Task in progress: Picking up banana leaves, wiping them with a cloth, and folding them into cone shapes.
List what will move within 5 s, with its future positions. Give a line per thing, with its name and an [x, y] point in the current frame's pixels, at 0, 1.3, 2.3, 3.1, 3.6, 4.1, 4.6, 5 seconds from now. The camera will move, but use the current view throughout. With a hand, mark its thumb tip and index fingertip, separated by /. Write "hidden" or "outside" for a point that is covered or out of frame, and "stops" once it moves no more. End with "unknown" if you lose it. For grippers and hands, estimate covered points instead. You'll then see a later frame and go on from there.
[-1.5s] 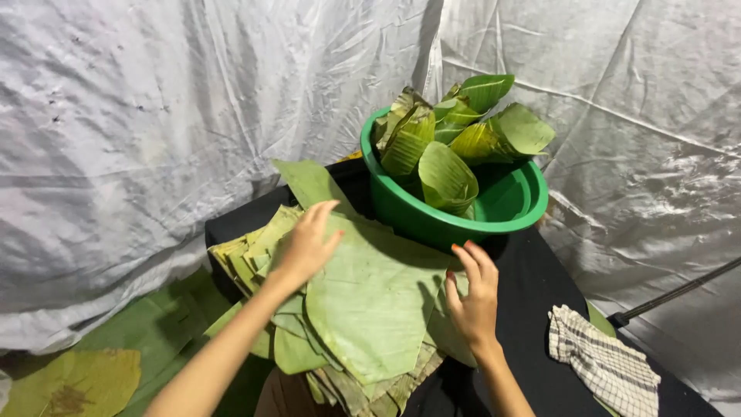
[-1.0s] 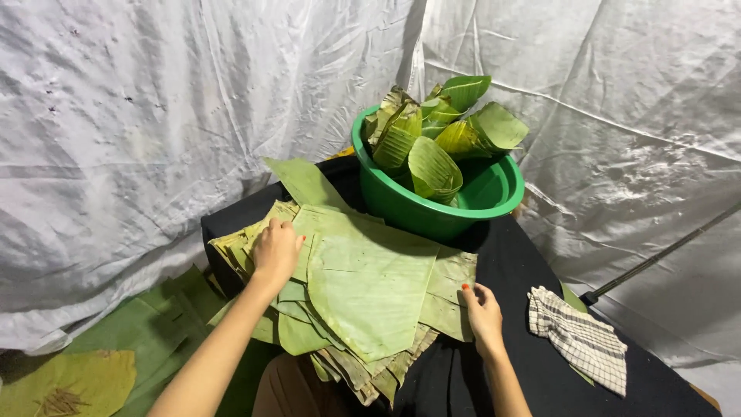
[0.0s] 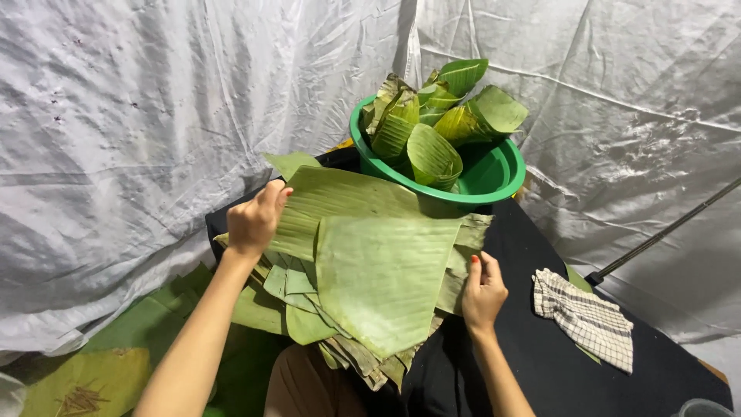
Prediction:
trimmed banana leaf piece: [384, 278] [436, 282] [544, 400] [551, 387] [548, 394] [552, 396] stops
checkered cloth: [584, 319] [584, 319] [584, 319] [584, 319] [584, 319] [584, 319] [576, 315] [648, 300]
long banana leaf sheet: [365, 206] [315, 244] stops
left hand: [289, 188]/[280, 188] [390, 233]/[393, 233] [499, 326]/[524, 330] [494, 324]/[521, 318] [493, 319]/[520, 319] [500, 325]/[524, 323] [507, 335]/[516, 332] [513, 338]/[518, 320]
right hand: [474, 259]/[475, 251] [493, 282]/[490, 287] [600, 392]/[614, 398] [612, 386]/[617, 377] [608, 394]/[611, 383] [617, 395]/[629, 377] [551, 324]/[557, 305] [660, 345]/[672, 318]

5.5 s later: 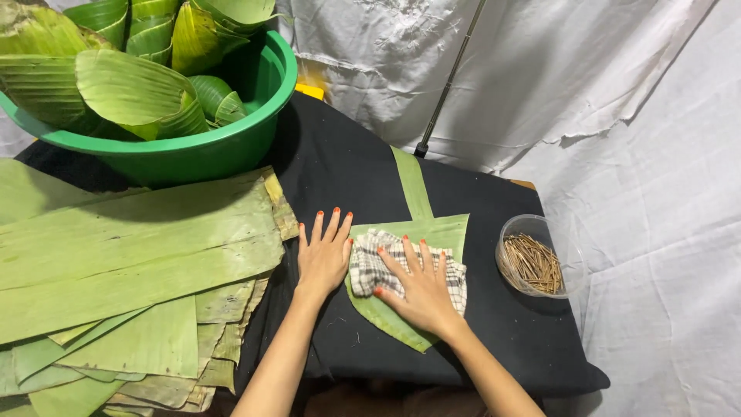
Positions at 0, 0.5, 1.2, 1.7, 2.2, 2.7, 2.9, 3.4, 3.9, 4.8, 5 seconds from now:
trimmed banana leaf piece: [399, 284] [398, 290] [397, 295] [395, 295] [401, 290] [403, 290] [402, 291] [395, 275] [428, 240] [402, 280] [400, 281]
checkered cloth: [406, 270] [413, 277] [441, 277] [409, 285] [418, 177] [415, 187] [415, 190] [415, 190] [415, 190] [408, 183] [406, 184]
left hand: [349, 240]/[350, 216] [348, 240]/[350, 216] [349, 241]/[350, 218] [353, 245]/[354, 224] [358, 249]/[354, 224] [363, 256]/[352, 237] [360, 253]/[351, 243] [351, 233]/[354, 225] [357, 237]/[369, 228] [361, 250]/[364, 232] [361, 250]/[364, 232]
right hand: [374, 290]/[380, 252] [382, 293]/[386, 259] [412, 286]/[417, 255] [377, 297]/[385, 262] [435, 206]/[432, 179] [408, 206]/[407, 190] [431, 240]/[436, 220] [449, 243]/[446, 237] [505, 254]/[497, 250] [404, 211]/[409, 181] [424, 191]/[419, 181]

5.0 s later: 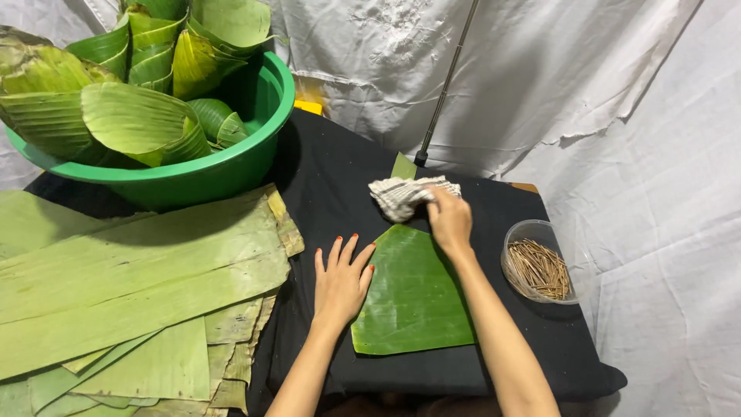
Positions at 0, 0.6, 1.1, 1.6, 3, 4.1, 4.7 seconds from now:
trimmed banana leaf piece: [411, 295] [415, 298] [415, 295] [417, 296] [420, 279] [412, 254] [395, 258]
checkered cloth: [412, 196] [427, 294] [432, 296] [442, 188] [443, 203] stops
left hand: [370, 265]/[372, 246] [370, 268]/[373, 248] [370, 269]/[368, 245] [369, 267]/[366, 243] [367, 264]/[370, 254] [379, 280]/[376, 281] [377, 264]/[381, 267]
right hand: [431, 202]/[425, 192] [392, 308]/[387, 275] [398, 306]/[399, 275] [430, 191]/[420, 168] [462, 278]/[464, 267] [453, 246]/[468, 222] [444, 253]/[431, 245]

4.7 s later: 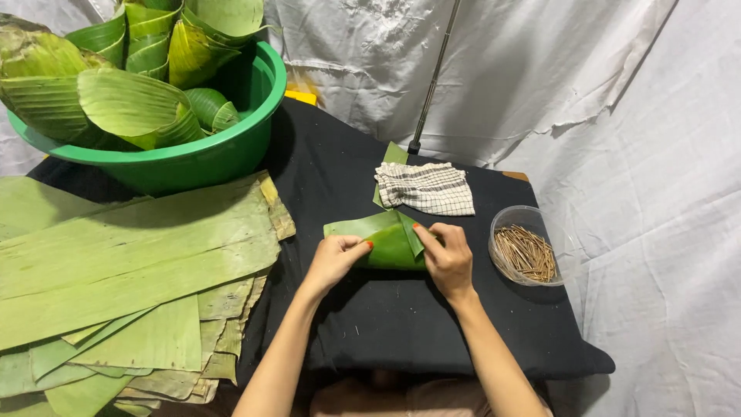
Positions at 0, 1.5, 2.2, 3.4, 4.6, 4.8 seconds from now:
trimmed banana leaf piece: [382, 241] [385, 236] [383, 241] [386, 244] [400, 232] [443, 220]
left hand: [366, 248]/[370, 251] [366, 244]/[370, 249] [376, 256]/[371, 246] [365, 252]/[365, 243] [376, 245]/[375, 233] [419, 232]/[419, 220]
right hand: [429, 235]/[415, 227] [415, 249]/[416, 219] [408, 266]/[408, 226] [445, 231]/[426, 234] [446, 241]/[438, 225] [494, 238]/[487, 217]

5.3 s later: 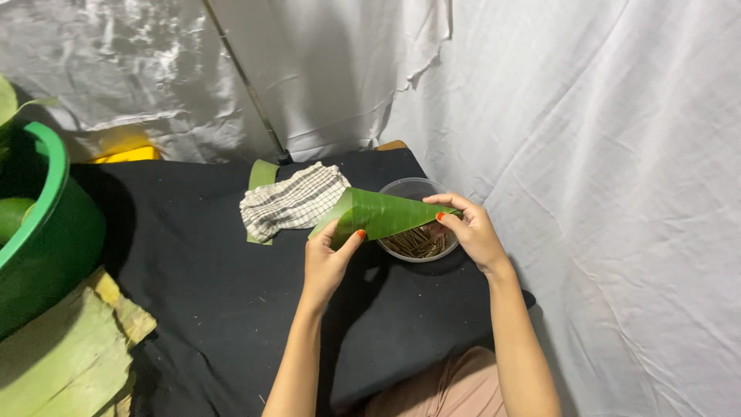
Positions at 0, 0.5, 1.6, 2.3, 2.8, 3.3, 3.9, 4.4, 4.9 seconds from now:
trimmed banana leaf piece: [382, 214] [380, 206] [370, 202] [370, 201] [368, 201] [367, 200] [364, 198] [284, 244] [213, 322]
left hand: [362, 232]/[360, 221] [365, 226]/[361, 216] [357, 225]/[356, 216] [356, 226]/[354, 216] [356, 226]/[355, 217] [354, 225]/[353, 216] [352, 223]/[346, 209] [266, 271]/[262, 255] [221, 335]/[221, 324]
right hand: [439, 215]/[428, 200] [432, 228]/[419, 226] [413, 231]/[415, 229] [410, 230]/[416, 234] [403, 233]/[411, 234] [402, 228]/[410, 225] [393, 216]/[394, 209] [321, 272]/[315, 262] [226, 330]/[230, 323]

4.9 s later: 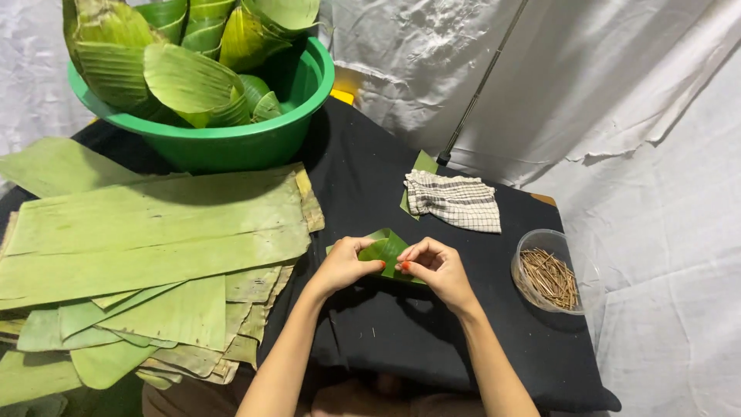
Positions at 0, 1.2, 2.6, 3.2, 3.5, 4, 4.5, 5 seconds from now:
trimmed banana leaf piece: [387, 253] [391, 248] [394, 247] [395, 247] [397, 245] [397, 234] [403, 227] [386, 227]
small wooden pin: [399, 265] [397, 262] [403, 262] [403, 260] [401, 259] [397, 240] [411, 222] hidden
left hand: [382, 266]/[382, 258] [386, 266]/[386, 261] [388, 269]/[392, 261] [392, 267]/[394, 256] [392, 264]/[392, 251] [383, 240]/[365, 206] [372, 232]/[324, 197] [381, 243]/[347, 207]
right hand: [401, 264]/[407, 261] [400, 267]/[407, 272] [409, 262]/[408, 261] [408, 261]/[409, 257] [417, 261]/[422, 239] [417, 261]/[425, 230] [435, 250]/[435, 233] [410, 270]/[416, 238]

